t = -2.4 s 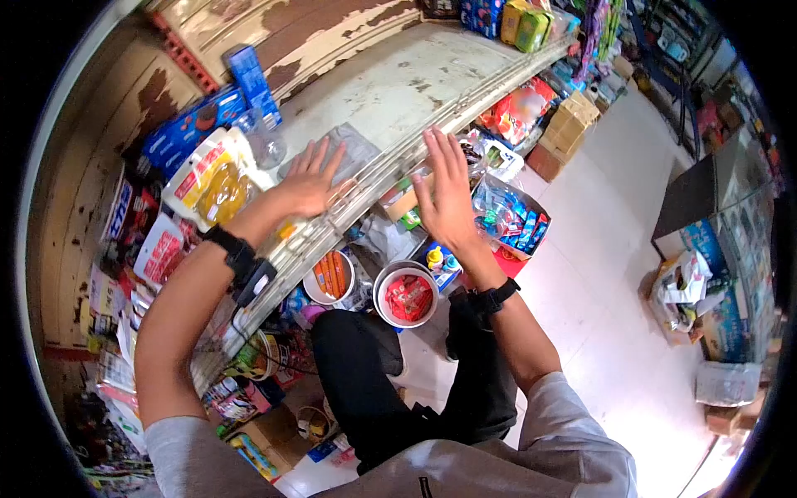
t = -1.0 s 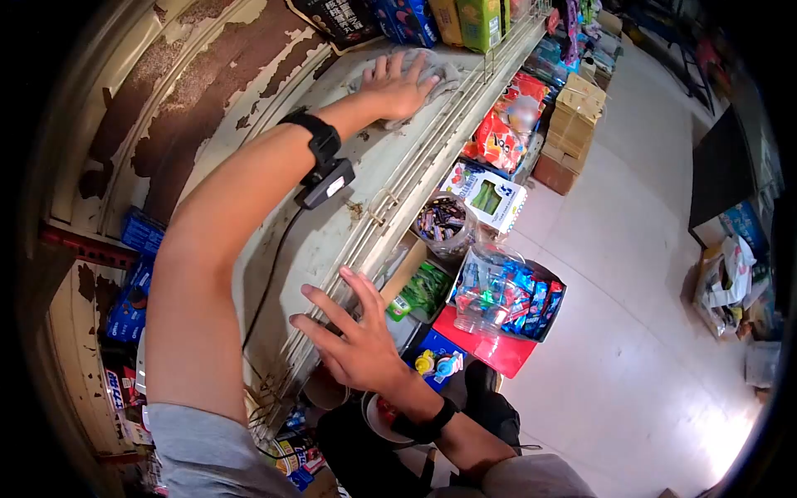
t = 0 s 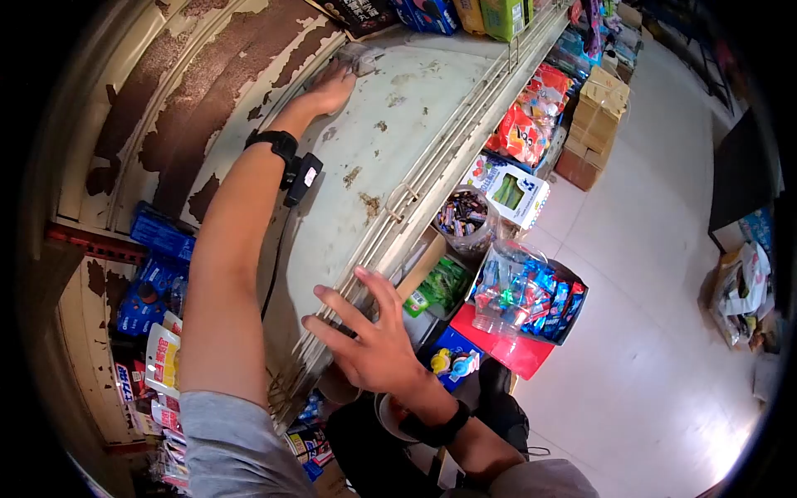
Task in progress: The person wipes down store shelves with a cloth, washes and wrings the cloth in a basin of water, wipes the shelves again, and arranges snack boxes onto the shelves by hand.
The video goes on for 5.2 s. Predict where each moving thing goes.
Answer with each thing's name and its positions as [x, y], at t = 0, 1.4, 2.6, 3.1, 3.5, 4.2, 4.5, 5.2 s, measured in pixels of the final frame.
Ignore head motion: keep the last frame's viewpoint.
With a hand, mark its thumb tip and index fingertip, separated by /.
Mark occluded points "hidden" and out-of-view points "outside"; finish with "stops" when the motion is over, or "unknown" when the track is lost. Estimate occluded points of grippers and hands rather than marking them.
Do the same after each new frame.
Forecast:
gray cleaning cloth: [352, 62] [294, 199] [350, 188] [305, 202] [290, 190] [243, 224] [260, 282] [277, 284]
long blue Oreo box: [163, 233] [163, 233] [163, 233] [163, 233] [163, 233] [163, 233] [232, 238] [291, 236]
left hand: [360, 74]/[345, 64] [314, 228]/[298, 199] [352, 224]/[359, 183] [325, 238]/[315, 196] [310, 205]/[300, 172] [258, 226]/[243, 208] [275, 253]/[257, 237] [279, 224]/[299, 187]

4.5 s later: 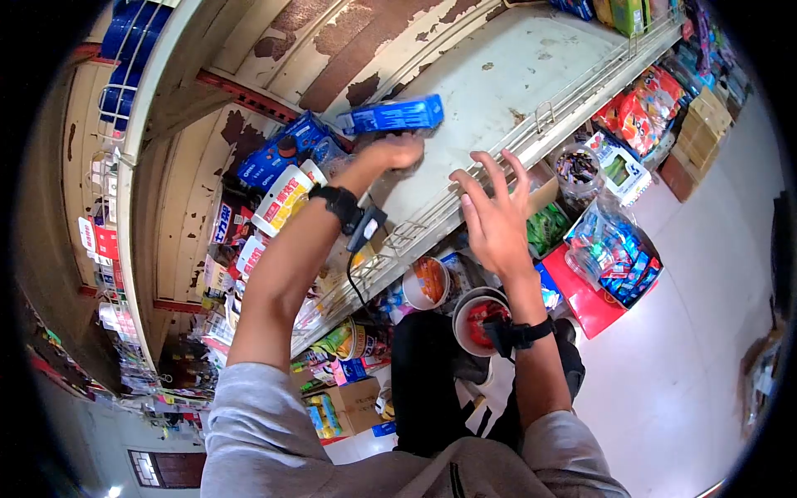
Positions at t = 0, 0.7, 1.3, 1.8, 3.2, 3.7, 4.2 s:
gray cleaning cloth: [401, 162] [418, 164] stops
long blue Oreo box: [392, 116] [456, 115] [246, 181] [215, 299] [273, 427] [275, 424] hidden
left hand: [425, 139]/[407, 128] [442, 112]/[469, 87] [239, 204]/[234, 156] [197, 284]/[217, 274] [278, 423]/[267, 422] [279, 420]/[267, 418] [264, 324]/[262, 307]

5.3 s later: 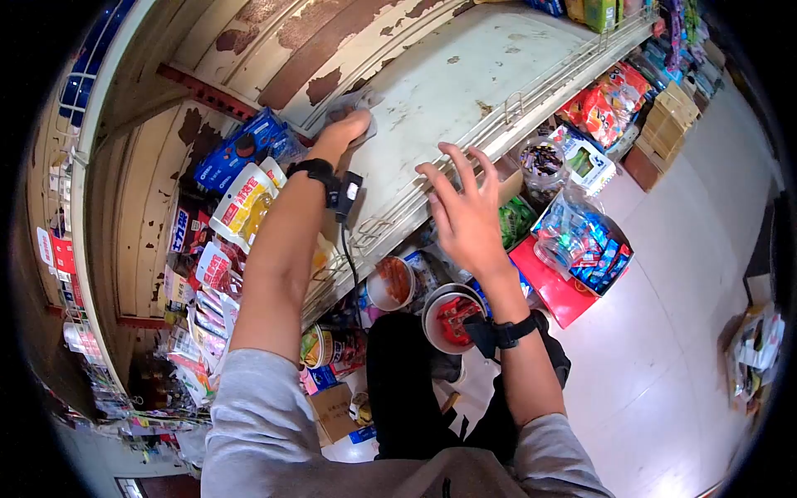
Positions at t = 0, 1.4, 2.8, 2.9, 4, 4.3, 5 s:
gray cleaning cloth: [352, 115] [412, 148] [433, 57] [441, 52] [394, 103] [389, 148] [370, 202]
left hand: [371, 113]/[354, 118] [410, 203]/[419, 155] [444, 58]/[431, 43] [453, 54]/[441, 39] [400, 121]/[393, 99] [391, 172]/[383, 145] [351, 238]/[366, 212]

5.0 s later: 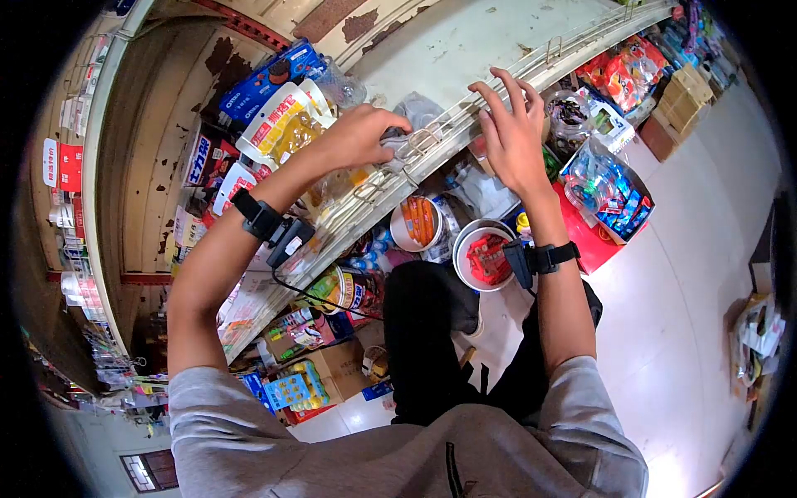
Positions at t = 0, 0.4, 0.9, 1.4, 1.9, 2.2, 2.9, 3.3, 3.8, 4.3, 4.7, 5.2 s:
gray cleaning cloth: [415, 122] [426, 113] [506, 48] [574, 14] [584, 2] outside [441, 9] [380, 52] [369, 70] [394, 54] [385, 68] [400, 57]
left hand: [396, 154]/[412, 129] [416, 146]/[423, 120] [495, 65]/[508, 54] [570, 17]/[577, 7] outside outside [440, 5]/outside [380, 49]/[381, 43] [375, 62]/[361, 57] [405, 53]/[397, 53] [394, 59]/[384, 58] [404, 53]/[412, 41]
right hand: [491, 116]/[482, 90] [489, 112]/[484, 89] [496, 114]/[494, 86] [501, 112]/[498, 85] [497, 110]/[489, 85] [497, 118]/[490, 87] [500, 119]/[492, 87] [503, 116]/[493, 87] [506, 115]/[496, 85] stops

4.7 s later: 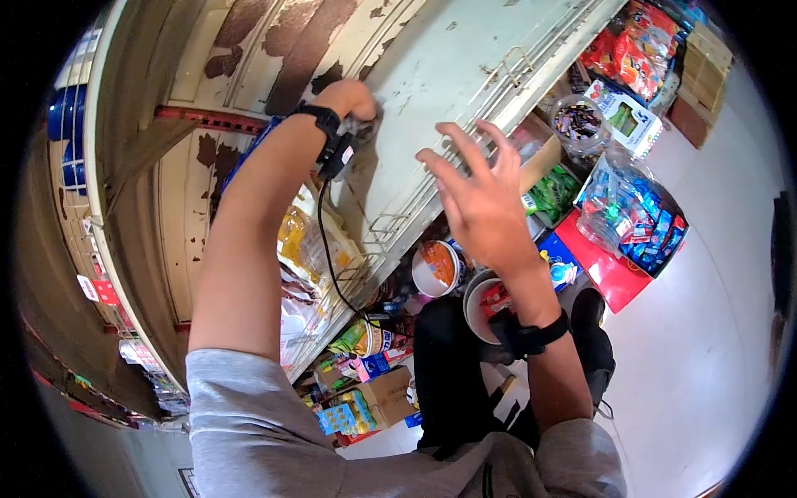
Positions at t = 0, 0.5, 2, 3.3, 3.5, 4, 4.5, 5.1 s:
gray cleaning cloth: [361, 126] [372, 111] [394, 81] [405, 123] [390, 168] [285, 231] [413, 373] [460, 371]
left hand: [365, 115]/[359, 114] [373, 107]/[382, 88] [388, 92]/[401, 70] [383, 135]/[406, 110] [376, 189]/[398, 166] [275, 243]/[268, 219] [391, 379]/[399, 339] [449, 374]/[458, 354]
right hand: [456, 188]/[437, 158] [452, 185]/[437, 158] [455, 189]/[432, 160] [443, 186]/[422, 161] [443, 191]/[421, 164] [443, 192]/[425, 160] [508, 411]/[511, 387] [634, 445]/[628, 449]

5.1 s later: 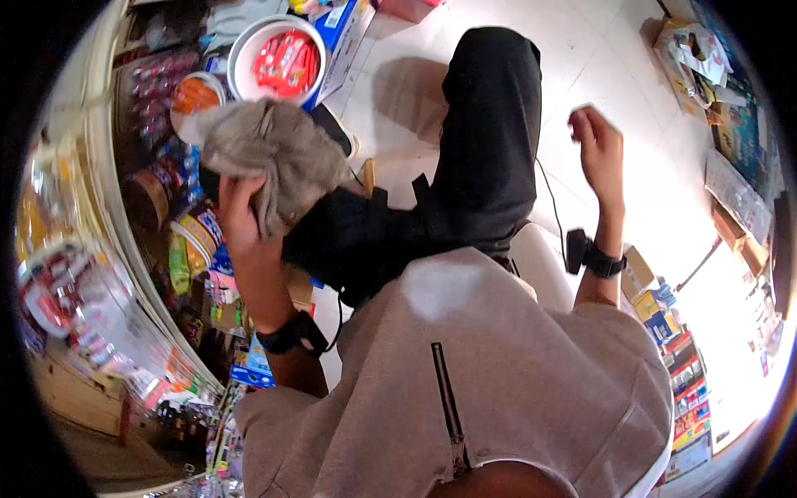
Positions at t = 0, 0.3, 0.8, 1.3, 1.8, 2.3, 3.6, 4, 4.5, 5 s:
gray cleaning cloth: [274, 156] [204, 134] hidden hidden hidden [671, 497] [538, 475] [549, 481] [551, 461] [551, 466]
left hand: [261, 170]/[255, 141] [183, 157]/[183, 132] unknown
right hand: [583, 113]/[577, 125] [600, 96]/[609, 117] unknown

